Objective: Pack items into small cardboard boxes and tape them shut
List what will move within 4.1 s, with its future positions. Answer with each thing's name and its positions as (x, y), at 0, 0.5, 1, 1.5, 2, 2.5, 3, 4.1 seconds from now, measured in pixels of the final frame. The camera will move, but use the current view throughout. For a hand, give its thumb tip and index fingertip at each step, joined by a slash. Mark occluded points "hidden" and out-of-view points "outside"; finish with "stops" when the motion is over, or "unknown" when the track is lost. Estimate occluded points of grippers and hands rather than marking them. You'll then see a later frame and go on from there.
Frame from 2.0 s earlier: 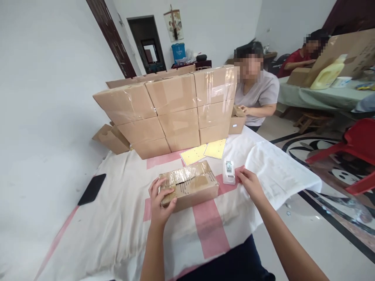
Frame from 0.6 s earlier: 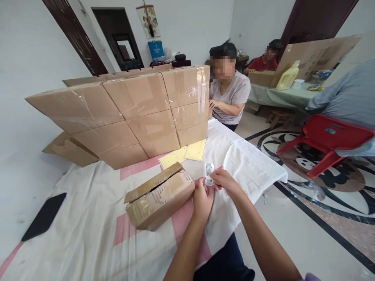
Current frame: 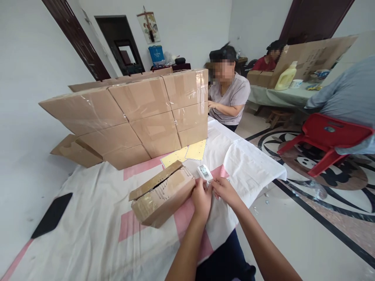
left hand: (209, 185)/(207, 184) (209, 185)/(207, 182) (208, 189)/(214, 184) (209, 189)/(214, 183) (209, 190)/(213, 184) (210, 193)/(214, 181) (208, 197)/(212, 181) (211, 195)/(215, 183)

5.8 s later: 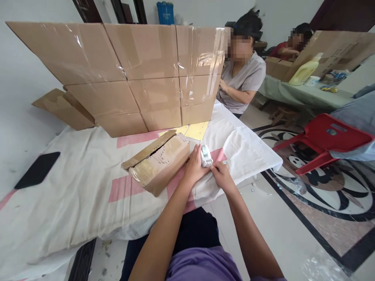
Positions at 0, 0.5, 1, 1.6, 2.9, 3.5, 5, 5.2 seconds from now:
strip of clear tape: hidden hidden hidden hidden (211, 170) (178, 167) (157, 145) (158, 145)
left hand: (212, 166)/(201, 145) (211, 167)/(200, 145) (211, 166)/(200, 145) (205, 167)/(200, 148) (209, 171)/(211, 174) (179, 165)/(181, 168) (160, 148)/(159, 154) (161, 147)/(159, 152)

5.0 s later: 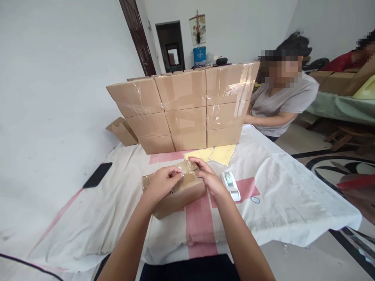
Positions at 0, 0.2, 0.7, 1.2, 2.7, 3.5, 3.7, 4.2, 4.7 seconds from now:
left hand: (183, 174)/(182, 179) (184, 173)/(182, 177) (186, 174)/(184, 178) (185, 175)/(185, 179) (185, 174)/(185, 174) (186, 173)/(185, 173) (186, 174)/(185, 173) (185, 174)/(185, 171) (183, 171)/(184, 166)

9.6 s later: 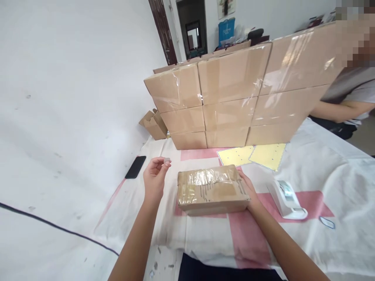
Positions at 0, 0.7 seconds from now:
left hand: (168, 162)/(165, 161) (232, 187)/(231, 190)

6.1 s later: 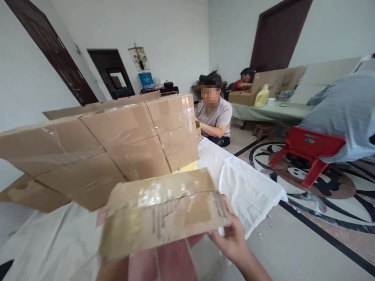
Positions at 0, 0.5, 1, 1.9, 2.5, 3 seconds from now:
small taped cardboard box: hidden (237, 174) (214, 159) (213, 158) (215, 155) (215, 153)

